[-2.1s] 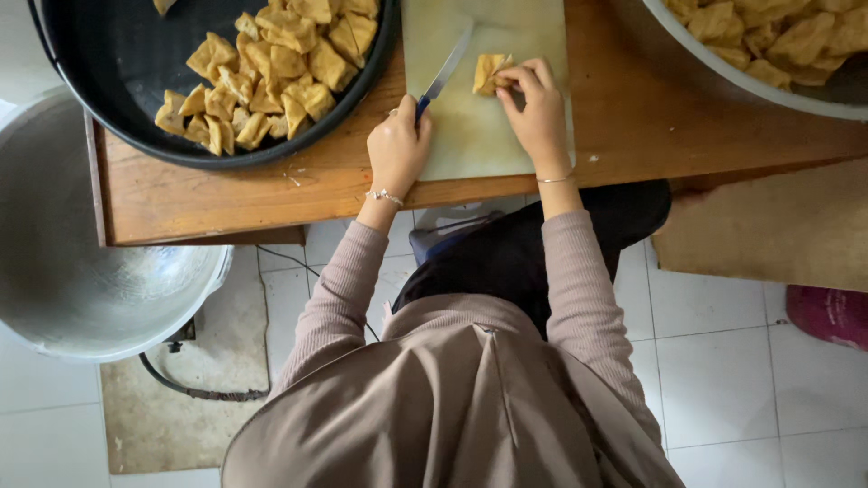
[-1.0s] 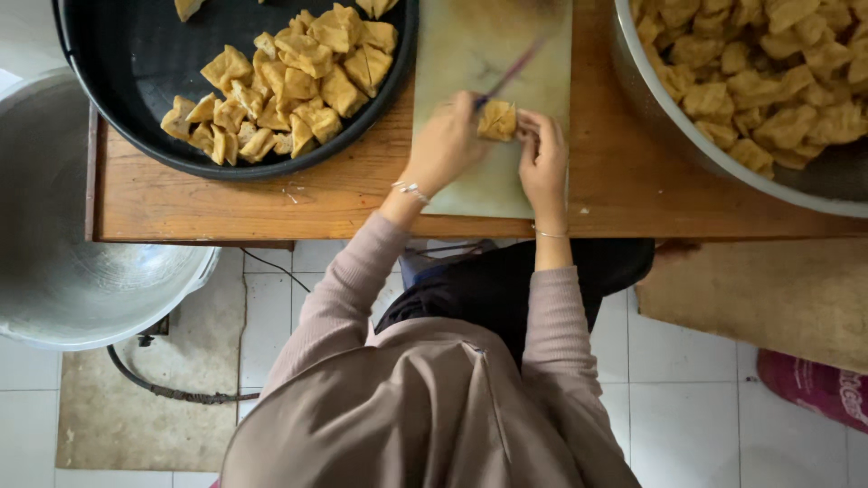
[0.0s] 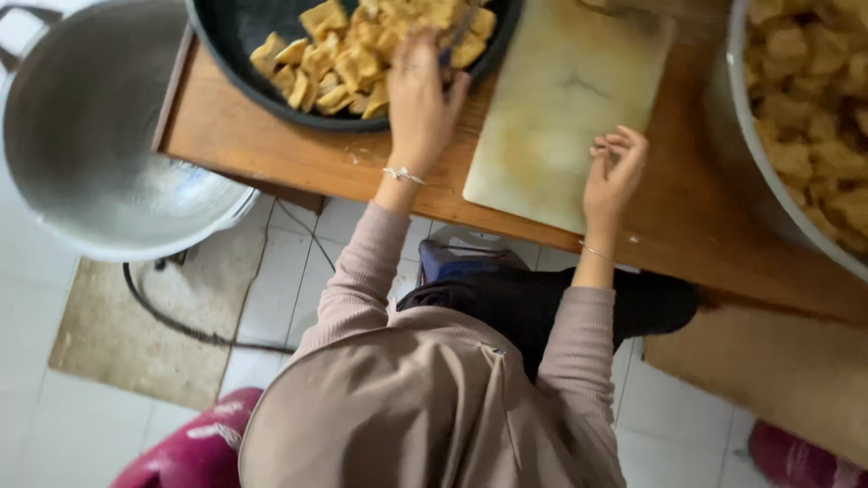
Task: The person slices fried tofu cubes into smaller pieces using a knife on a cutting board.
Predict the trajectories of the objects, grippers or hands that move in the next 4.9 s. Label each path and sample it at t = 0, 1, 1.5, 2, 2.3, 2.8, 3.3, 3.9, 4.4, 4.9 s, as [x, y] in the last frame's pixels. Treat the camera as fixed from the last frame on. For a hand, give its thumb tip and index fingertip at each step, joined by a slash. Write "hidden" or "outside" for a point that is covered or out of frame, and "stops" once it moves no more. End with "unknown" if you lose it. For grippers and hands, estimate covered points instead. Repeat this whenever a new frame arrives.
blue-handled knife: [454, 41] [579, 68] [579, 75] [575, 67] [570, 61] [587, 68] [556, 148] stops
fried tofu cube: hidden hidden hidden [770, 93] [592, 135] [586, 139] [584, 140] [586, 138] stops
left hand: [463, 84]/[438, 70] [557, 99]/[539, 104] [553, 106]/[537, 111] [550, 98]/[537, 99] [563, 101]/[543, 98] [571, 98]/[564, 94] [517, 181]/[551, 156] [512, 191]/[551, 163] stops

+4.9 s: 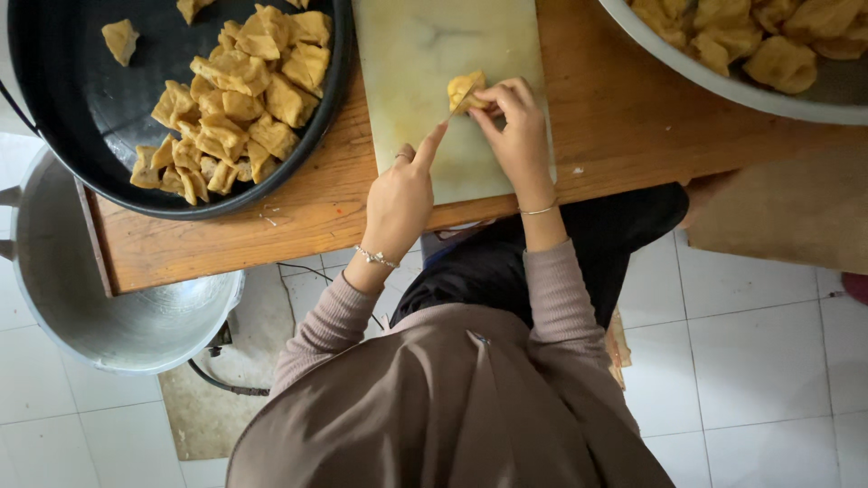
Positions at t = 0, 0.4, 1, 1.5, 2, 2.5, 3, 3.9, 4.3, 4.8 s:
blue-handled knife: [448, 121] [450, 114] [448, 121] [450, 115] [456, 106] [458, 104] [456, 107] [445, 123] [445, 115] [449, 109]
left hand: [416, 183]/[442, 131] [425, 172]/[451, 121] [422, 180]/[447, 128] [423, 178]/[447, 127] [428, 168]/[455, 117] [430, 162]/[458, 114] [429, 161]/[456, 115] [418, 182]/[442, 136] [418, 168]/[445, 126] [427, 161]/[451, 113]

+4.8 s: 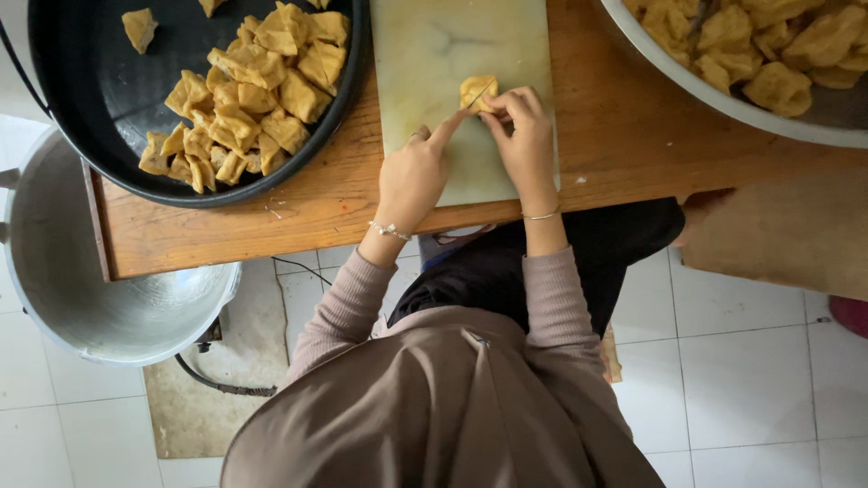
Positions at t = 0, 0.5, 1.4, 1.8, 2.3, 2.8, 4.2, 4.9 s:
blue-handled knife: [461, 114] [464, 113] [455, 123] [457, 118] [464, 111] [464, 110] [412, 156] [385, 44]
left hand: [436, 164]/[462, 118] [437, 158]/[467, 113] [430, 170]/[455, 134] [435, 164]/[459, 130] [442, 153]/[467, 123] [438, 148]/[464, 122] [384, 196]/[407, 173] [406, 120]/[392, 91]

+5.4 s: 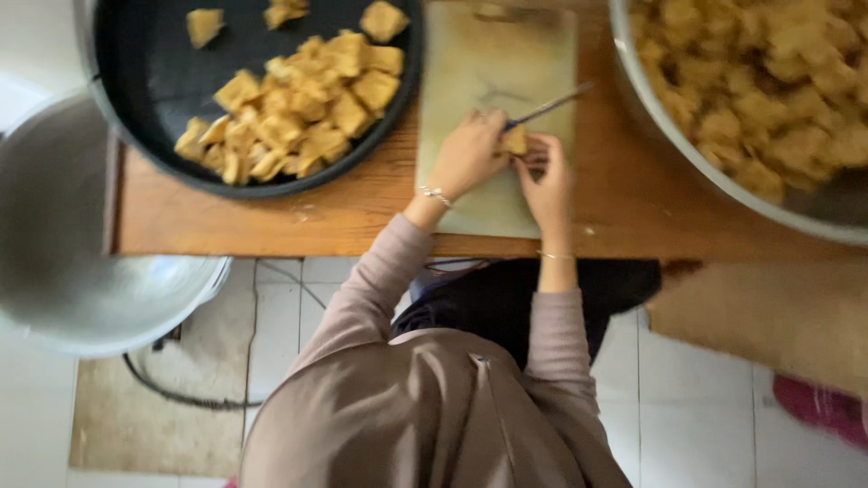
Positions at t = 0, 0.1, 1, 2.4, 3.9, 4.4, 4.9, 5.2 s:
blue-handled knife: [526, 117] [523, 115] [237, 66] [476, 85] [468, 86] [479, 82] [500, 150] [496, 159]
left hand: [513, 167]/[506, 139] [507, 160]/[497, 137] [258, 101]/[241, 105] [462, 110]/[446, 115] [461, 116]/[444, 121] [473, 121]/[468, 112] [469, 192]/[492, 157] [466, 201]/[489, 171]
right hand: [518, 164]/[536, 141] [522, 167]/[537, 145] [527, 167]/[530, 154] [835, 176]/[829, 179] [524, 161]/[521, 153] [524, 167]/[525, 145] [531, 171]/[518, 156] [531, 170]/[518, 156]

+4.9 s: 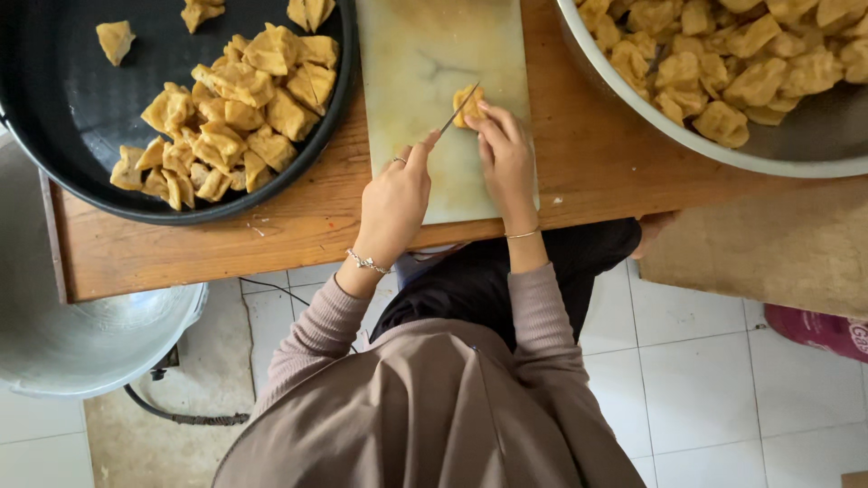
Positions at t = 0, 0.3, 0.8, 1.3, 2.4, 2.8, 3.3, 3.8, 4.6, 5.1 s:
left hand: [421, 176]/[437, 136] [421, 186]/[438, 151] [420, 185]/[439, 147] [419, 188]/[440, 146] [424, 176]/[442, 137] [425, 179]/[443, 140] [427, 174]/[444, 139] [427, 177]/[444, 139] [435, 164]/[449, 130] [437, 164]/[451, 129]

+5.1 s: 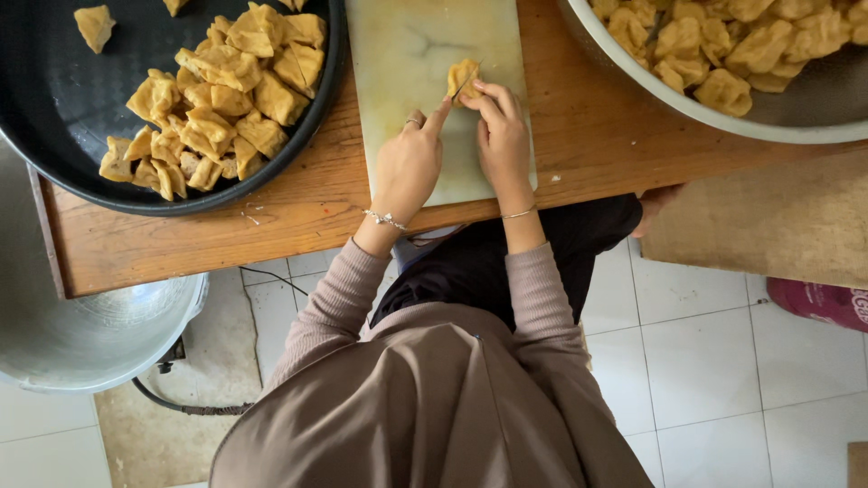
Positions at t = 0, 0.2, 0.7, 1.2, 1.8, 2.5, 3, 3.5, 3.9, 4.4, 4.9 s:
blue-handled knife: [450, 99] [442, 110] [443, 111] [440, 114] [440, 118] [449, 109] [419, 149] [427, 137] [428, 138] [421, 152] [383, 114]
left hand: [433, 147]/[447, 110] [422, 158]/[436, 122] [427, 157]/[438, 120] [425, 156]/[436, 124] [428, 164]/[437, 128] [432, 153]/[446, 117] [394, 205]/[409, 165] [393, 185]/[417, 150] [395, 187]/[418, 153] [397, 200]/[413, 164] [367, 161]/[379, 129]

